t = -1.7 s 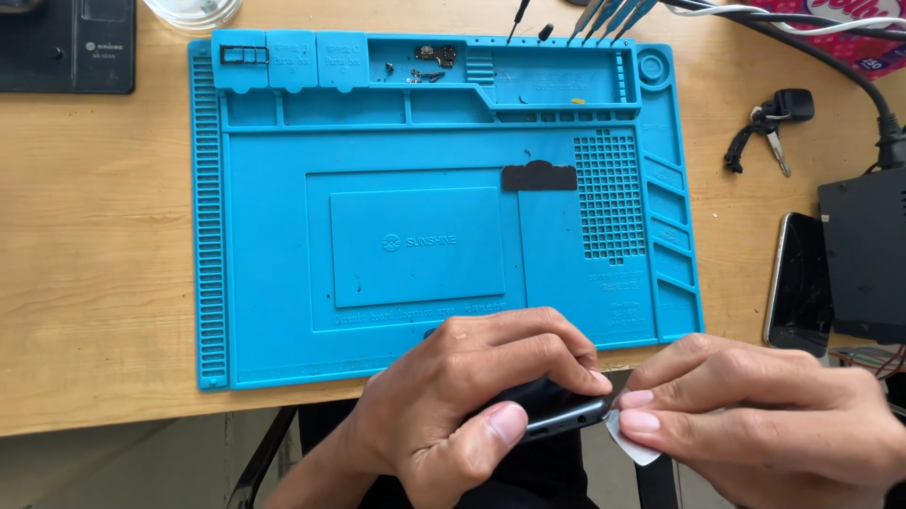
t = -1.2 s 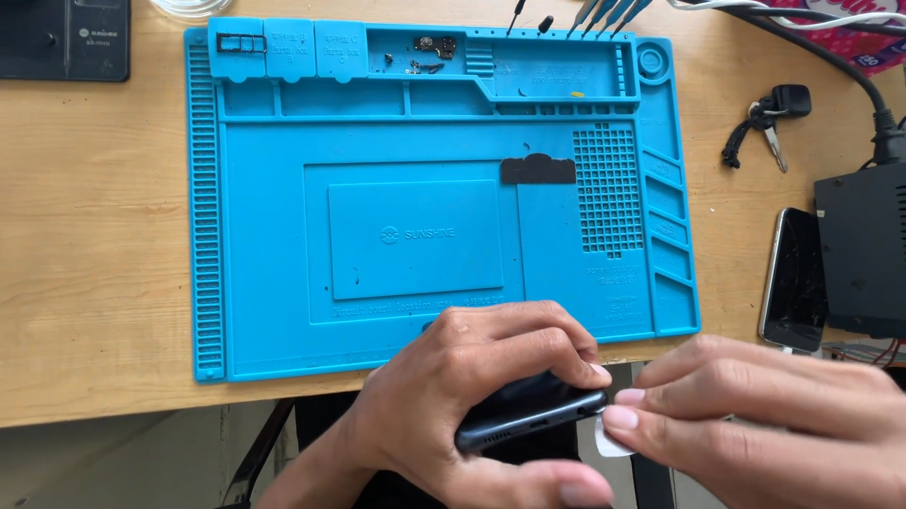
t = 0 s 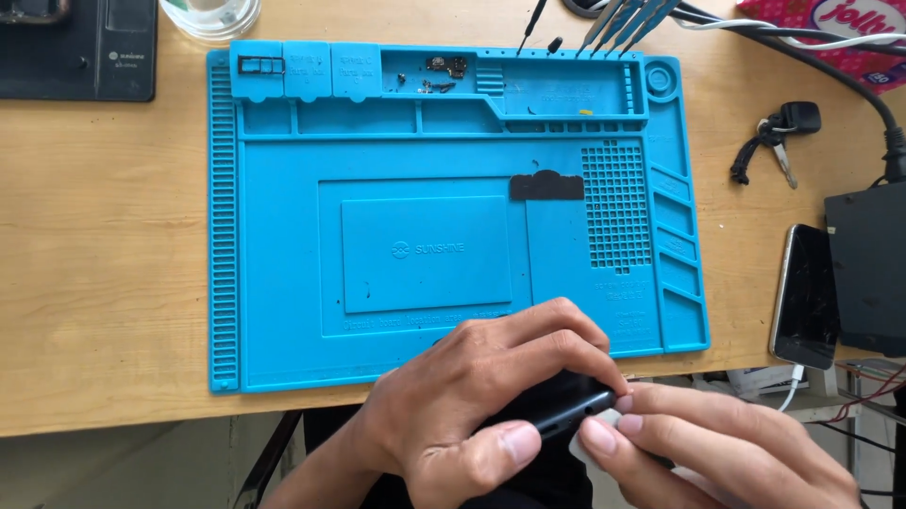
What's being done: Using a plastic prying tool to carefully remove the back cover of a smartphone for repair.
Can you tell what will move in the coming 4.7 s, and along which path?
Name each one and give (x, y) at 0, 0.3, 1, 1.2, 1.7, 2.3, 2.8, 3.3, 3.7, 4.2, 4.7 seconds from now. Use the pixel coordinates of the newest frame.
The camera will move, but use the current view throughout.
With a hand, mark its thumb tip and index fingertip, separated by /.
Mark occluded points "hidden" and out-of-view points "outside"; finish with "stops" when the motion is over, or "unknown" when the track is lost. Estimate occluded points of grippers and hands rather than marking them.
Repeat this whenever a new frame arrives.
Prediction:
black smartphone: (552, 403) (547, 412) (547, 386) (541, 388) (543, 385) (487, 382) (461, 350) (487, 382) (514, 396) (517, 395) (515, 388)
white plastic prying pick: (592, 440) (630, 458) (559, 289) (559, 289) (559, 289) (559, 289) (545, 293) (602, 328) (593, 362) (588, 361) (568, 393)
left hand: (536, 434)/(622, 391) (539, 448)/(618, 397) (550, 431)/(605, 368) (546, 433)/(596, 367) (552, 427)/(595, 367) (491, 424)/(545, 341) (526, 433)/(507, 269) (533, 506)/(532, 299) outside/(551, 315) (574, 507)/(555, 310) (574, 500)/(552, 303)
right hand: (606, 473)/(581, 428) (669, 481)/(632, 427) (624, 382)/(642, 358) (587, 391)/(600, 385) (585, 403)/(596, 387) (577, 303)/(579, 276) (552, 306)/(547, 292) (621, 325)/(613, 308) (594, 333)/(609, 368) (586, 330)/(618, 387) (569, 368)/(597, 418)

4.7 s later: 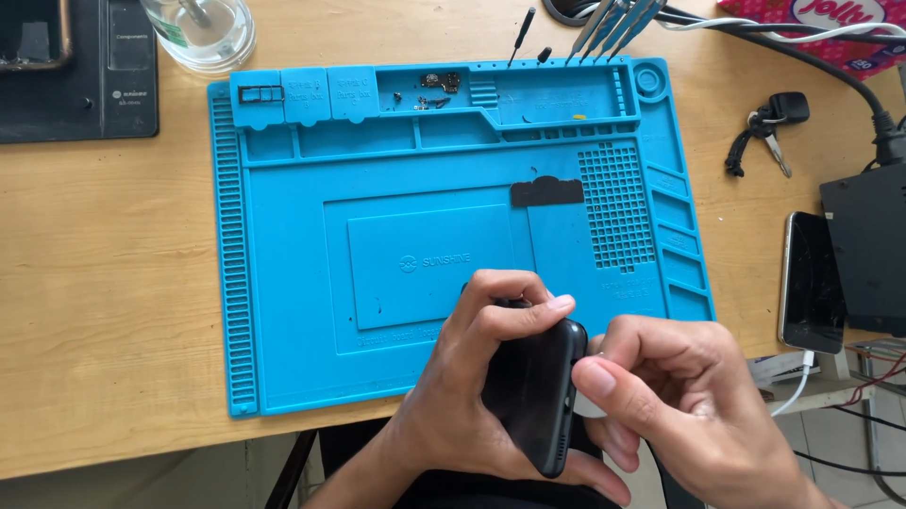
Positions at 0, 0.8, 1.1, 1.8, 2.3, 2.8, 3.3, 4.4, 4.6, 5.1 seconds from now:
black smartphone: (535, 393) (541, 393) (544, 397) (520, 378) (523, 378) (498, 365) (491, 398) (505, 412) (511, 420) (417, 352)
white plastic prying pick: (589, 396) (592, 437) (593, 444) (570, 448) (577, 444) (560, 372) (547, 318) stops
left hand: (601, 500)/(565, 308) (599, 492)/(572, 310) (597, 499)/(575, 318) (579, 460)/(559, 305) (588, 464)/(555, 298) (548, 491)/(516, 284) outside/(504, 319) outside/(530, 348) outside/(533, 355) (450, 453)/(381, 278)
right hand: (586, 370)/(616, 418) (582, 416)/(619, 476) (579, 433)/(614, 488) (565, 417)/(589, 475) (579, 415)/(604, 471) (551, 324)/(587, 344) (541, 443)/(548, 305) (501, 470)/(537, 344) (509, 486)/(540, 344) (556, 325)/(549, 286)

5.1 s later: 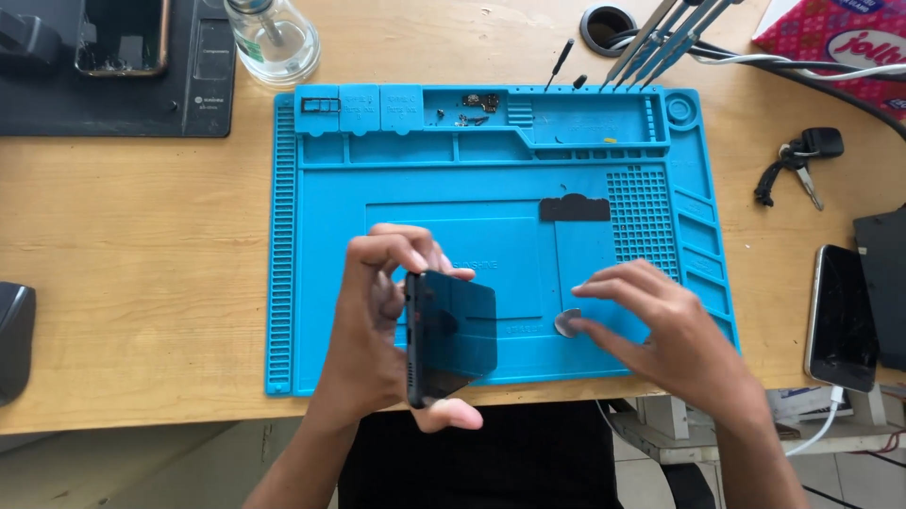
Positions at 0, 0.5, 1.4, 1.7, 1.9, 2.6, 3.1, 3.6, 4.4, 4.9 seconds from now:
black smartphone: (447, 336) (431, 323) (440, 365) (420, 348) (457, 355) (591, 436) (552, 387) (573, 385) (573, 402) (580, 422)
white plastic prying pick: (568, 324) (566, 329) (549, 341) (587, 300) hidden hidden hidden (622, 417) (582, 454) (593, 463)
left hand: (472, 431)/(420, 268) (425, 426)/(383, 254) (432, 450)/(438, 270) (291, 393)/(330, 256) (305, 396)/(350, 296) (392, 402)/(502, 364) (513, 431)/(534, 375) (574, 463)/(565, 337) (560, 470)/(576, 361) (569, 486)/(594, 390)
right hand: (577, 334)/(572, 296) (573, 346)/(574, 329) (576, 354)/(610, 331) (636, 370)/(605, 284) (560, 478)/(583, 285) (653, 345)/(649, 297) (738, 363)/(700, 309) (610, 412)/(617, 405) (587, 472)/(597, 448) (655, 497)/(599, 467)

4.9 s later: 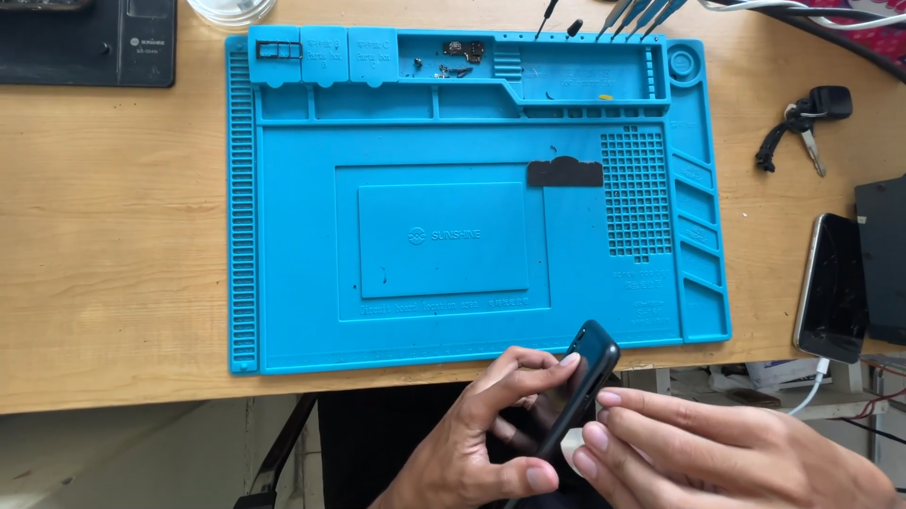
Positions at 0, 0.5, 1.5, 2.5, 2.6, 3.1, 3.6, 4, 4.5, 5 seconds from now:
black smartphone: (563, 403) (561, 382) (597, 307) (610, 293) (611, 292) (606, 298) (589, 304) (602, 325) (579, 325) (594, 345)
white plastic prying pick: (576, 448) (594, 410) (587, 359) (607, 357) (614, 354) (634, 355) (658, 357) (661, 390) (656, 402) (665, 407)
left hand: (551, 473)/(580, 369) (556, 448)/(584, 349) (595, 388)/(632, 267) (591, 344)/(647, 281) (597, 350)/(646, 283) (621, 371)/(636, 262) (627, 399)/(593, 198) (629, 430)/(619, 231) (618, 392)/(611, 219) (621, 392)/(608, 248)
right hand: (639, 479)/(582, 450) (640, 441)/(602, 407) (595, 383)/(611, 343) (626, 347)/(622, 362) (646, 342)/(631, 354) (683, 320)/(660, 338) (656, 371)/(631, 370) (659, 401)/(626, 408) (654, 417)/(622, 385) (668, 414)/(645, 420)

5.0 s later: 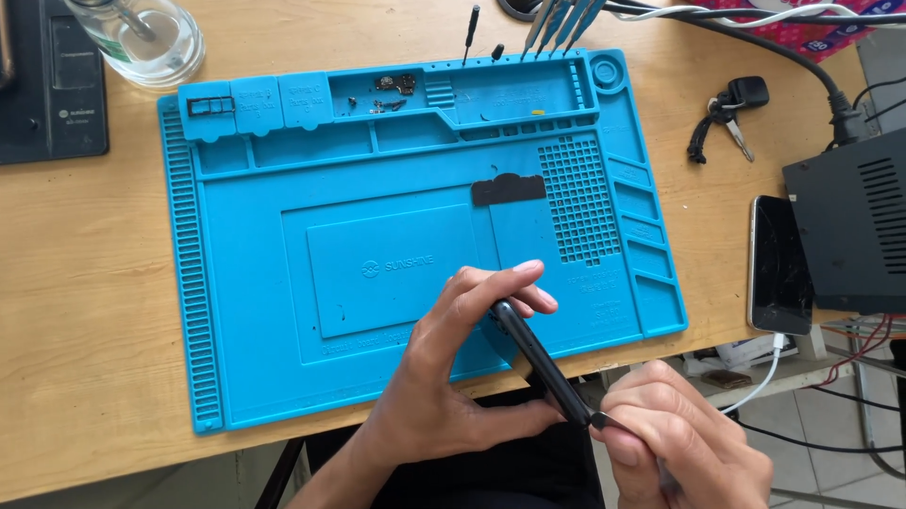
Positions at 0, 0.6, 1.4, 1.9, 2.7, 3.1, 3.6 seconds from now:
black smartphone: (538, 363) (567, 366) (533, 343) (407, 310) (528, 363) (502, 360) (461, 322)
white plastic prying pick: (603, 420) (640, 413) (588, 314) (552, 282) hidden hidden hidden
left hand: (572, 405)/(536, 269) (599, 411)/(555, 268) (563, 394)/(509, 227) (419, 342)/(379, 235) (425, 413)/(367, 272) (527, 455)/(511, 315) (472, 402)/(470, 319)
right hand: (611, 424)/(598, 429) (634, 410)/(646, 445) (588, 327)/(604, 348) (583, 338)/(595, 323) (574, 448)/(650, 287) (531, 427)/(561, 299) (493, 387)/(495, 283)

